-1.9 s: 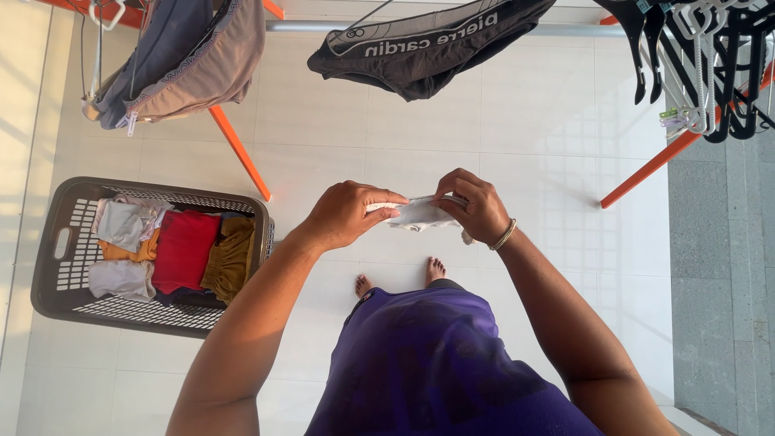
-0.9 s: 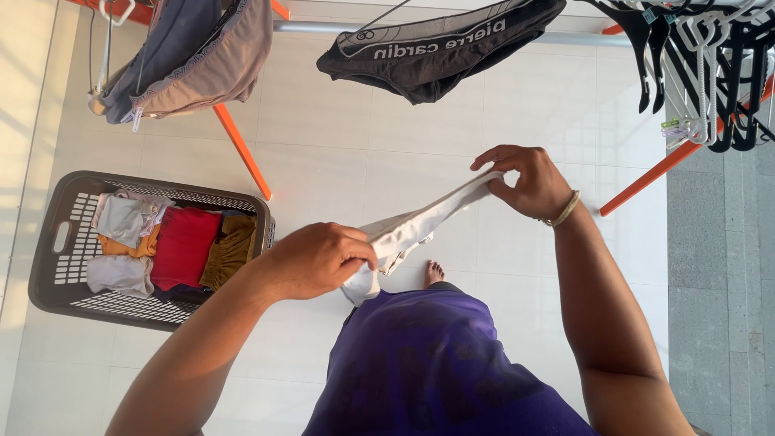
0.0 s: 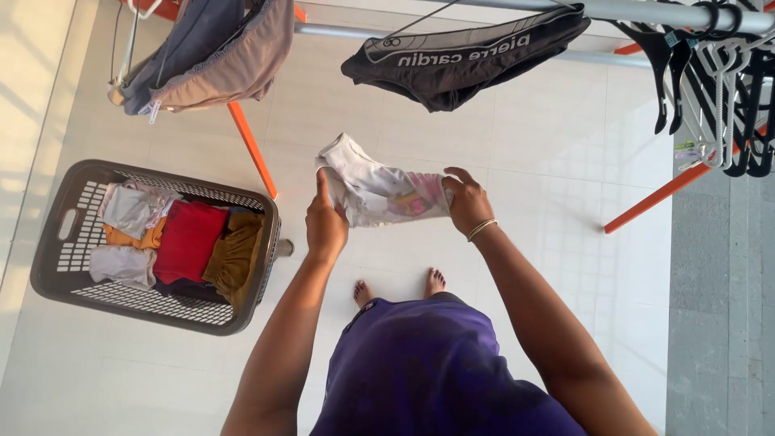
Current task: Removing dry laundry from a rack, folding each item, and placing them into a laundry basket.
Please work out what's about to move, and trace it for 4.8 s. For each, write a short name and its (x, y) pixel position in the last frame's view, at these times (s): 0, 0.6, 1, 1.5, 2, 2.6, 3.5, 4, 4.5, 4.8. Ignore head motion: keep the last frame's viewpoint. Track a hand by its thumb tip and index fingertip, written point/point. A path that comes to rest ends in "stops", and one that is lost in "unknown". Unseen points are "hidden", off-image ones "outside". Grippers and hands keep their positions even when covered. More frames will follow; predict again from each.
white cartoon-print underwear: (381, 190) (388, 201) (389, 220) (387, 221) (389, 218) (383, 223) (389, 208) (389, 207) (384, 208) (372, 225)
left hand: (335, 207)/(317, 173) (346, 229)/(324, 188) (334, 251)/(339, 212) (326, 247)/(337, 224) (344, 259)/(336, 214) (316, 219)/(319, 224) (315, 210)/(317, 213) (310, 212)/(312, 208) (300, 210)/(310, 229) (282, 214)/(304, 232)
right hand: (459, 194)/(444, 187) (453, 218)/(439, 190) (453, 240)/(449, 233) (453, 242)/(446, 223) (450, 229)/(440, 202) (455, 199)/(443, 197) (459, 185)/(457, 182) (464, 185)/(461, 177) (472, 182)/(467, 173) (468, 191)/(463, 187)

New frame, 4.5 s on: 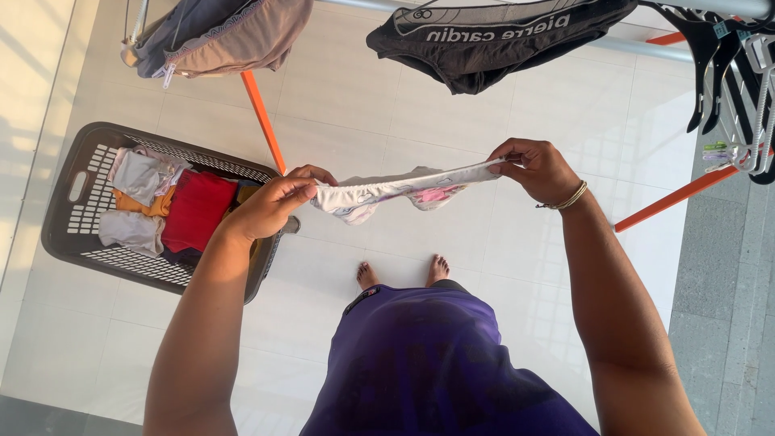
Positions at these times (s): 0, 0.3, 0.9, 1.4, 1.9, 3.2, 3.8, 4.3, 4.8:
white cartoon-print underwear: (402, 190) (390, 207) (404, 184) (410, 216) (414, 163) (408, 193) (399, 210) (399, 172) (402, 220)
left hand: (318, 188)/(326, 207) (300, 190)/(320, 210) (332, 203)/(315, 202) (319, 179)/(314, 151) (377, 176)/(392, 170) (365, 178)/(370, 177) (362, 187)/(364, 182) (357, 196)/(367, 197) (346, 196)/(358, 199)
right hand: (493, 170)/(489, 160) (490, 179)/(485, 174) (498, 168)/(500, 158) (494, 169)/(494, 166) (449, 194)/(438, 183) (436, 177)/(437, 172) (435, 183)/(440, 177) (438, 189)/(438, 185) (435, 194)/(436, 188)

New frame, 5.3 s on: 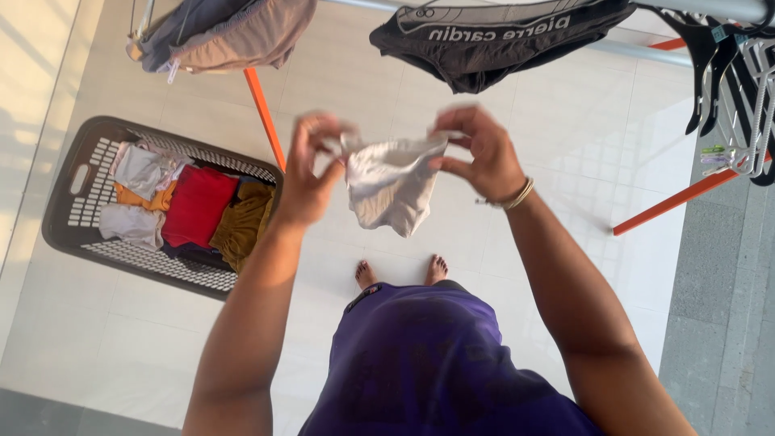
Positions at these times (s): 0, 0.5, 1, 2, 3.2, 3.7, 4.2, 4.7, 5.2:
white cartoon-print underwear: (392, 182) (409, 221) (399, 204) (251, 242) (121, 215) (128, 219) stops
black Pierre Cardin briefs: (492, 41) (492, 41) (492, 41) (492, 41) (492, 41) (492, 41) (492, 41) (492, 41) (475, 55)
thin black wire hanger: (487, 6) (487, 6) (487, 6) (487, 6) (487, 6) (487, 6) (487, 6) (487, 6) outside
left hand: (350, 155)/(339, 124) (377, 216)/(385, 205) (374, 205)/(361, 182) (198, 274)/(198, 273) (77, 238)/(57, 230) (157, 255)/(146, 249) (212, 260)/(218, 251) (291, 216)/(298, 200) (402, 30)/(405, 12)
right hand: (428, 165)/(439, 120) (418, 203)/(421, 199) (422, 215)/(425, 159) (229, 219)/(230, 214) (104, 193)/(84, 178) (163, 209)/(157, 197) (220, 213)/(221, 206) (374, 202)/(377, 191) outside

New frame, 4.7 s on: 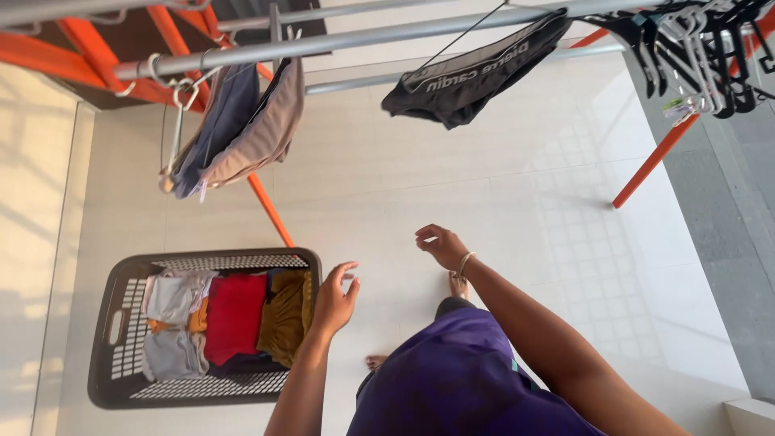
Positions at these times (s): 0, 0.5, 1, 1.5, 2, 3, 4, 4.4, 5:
black Pierre Cardin briefs: (472, 78) (462, 94) (462, 132) (473, 169) (476, 197) (513, 189) (519, 178) (501, 194) (449, 204)
thin black wire hanger: (475, 41) (475, 42) (489, 81) (499, 140) (550, 122) outside hidden hidden hidden
left hand: (357, 280)/(357, 264) (416, 90)/(412, 76) (475, 52)/(475, 48) (474, 86)/(482, 91) (510, 166)/(505, 171) (549, 146)/(544, 153) (556, 111)/(556, 115) (507, 153)/(513, 141) (435, 203)/(435, 182)
right hand: (419, 245)/(417, 235) (528, 26)/outside (536, 46)/(525, 47) (559, 124)/(551, 127) (629, 117)/(612, 116) outside (531, 168)/(536, 164) (510, 162)/(516, 154) (462, 193)/(470, 182)

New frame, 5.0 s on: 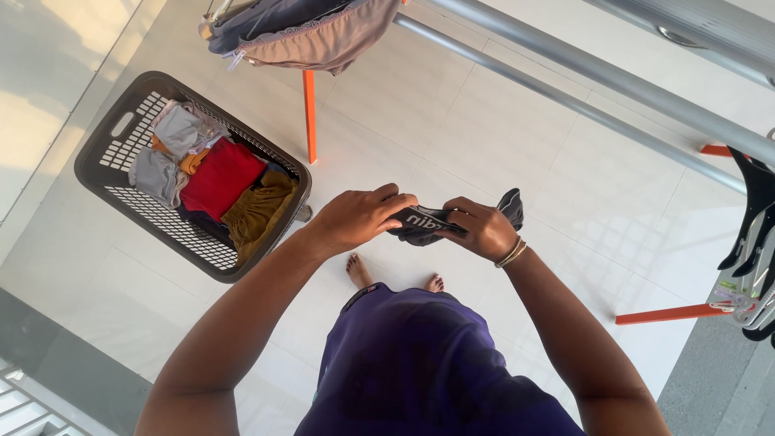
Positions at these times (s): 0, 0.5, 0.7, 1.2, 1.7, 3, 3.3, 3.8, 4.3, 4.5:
black Pierre Cardin briefs: (438, 223) (398, 193) (384, 193) (342, 200) (334, 227) (358, 195) (355, 179) (362, 177) (362, 173) (369, 172)
left hand: (397, 225)/(411, 206) (324, 202)/(352, 195) (309, 200)/(326, 202) (237, 181)/(250, 174) (222, 235)/(226, 244) (277, 201)/(278, 180) (283, 203)/(269, 176) (303, 222)/(286, 197) (299, 224)/(284, 183) (301, 219)/(288, 184)
right hand: (437, 229)/(452, 225) (435, 201)/(442, 202) (425, 194)/(428, 198) (419, 229)/(413, 195) (435, 191)/(436, 197) (443, 186)/(429, 169) (444, 193)/(431, 162) (442, 196)/(438, 173) (442, 206)/(443, 164) (444, 206)/(448, 169)

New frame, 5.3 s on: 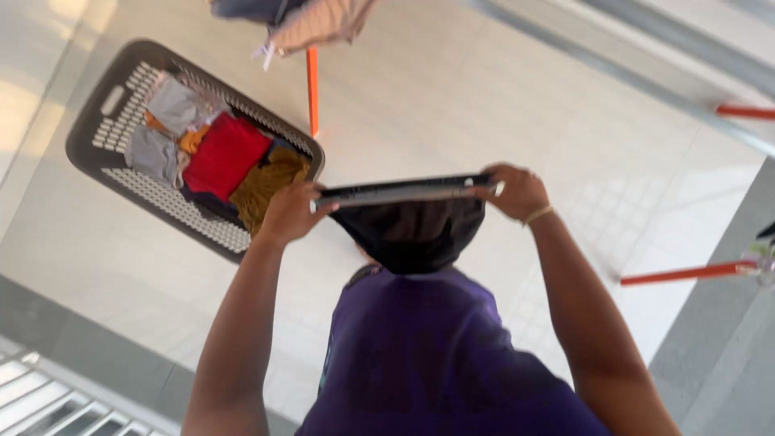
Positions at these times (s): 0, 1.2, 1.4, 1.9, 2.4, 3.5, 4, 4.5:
black Pierre Cardin briefs: (409, 222) (450, 213) (444, 192) (435, 202) (427, 185) (412, 212) (415, 228) (393, 174)
left hand: (335, 205)/(321, 200) (436, 177)/(412, 176) (433, 168)/(427, 154) (401, 180)/(401, 154) (403, 193)/(397, 156) (412, 210)/(413, 185) (410, 184)/(419, 188) (380, 166)/(381, 154)
right hand: (471, 187)/(486, 183) (408, 267)/(401, 262) (410, 275)/(411, 258) (495, 175)/(469, 173) (471, 181)/(471, 150) (443, 204)/(447, 198) (434, 212)/(432, 210) (429, 179)/(424, 152)

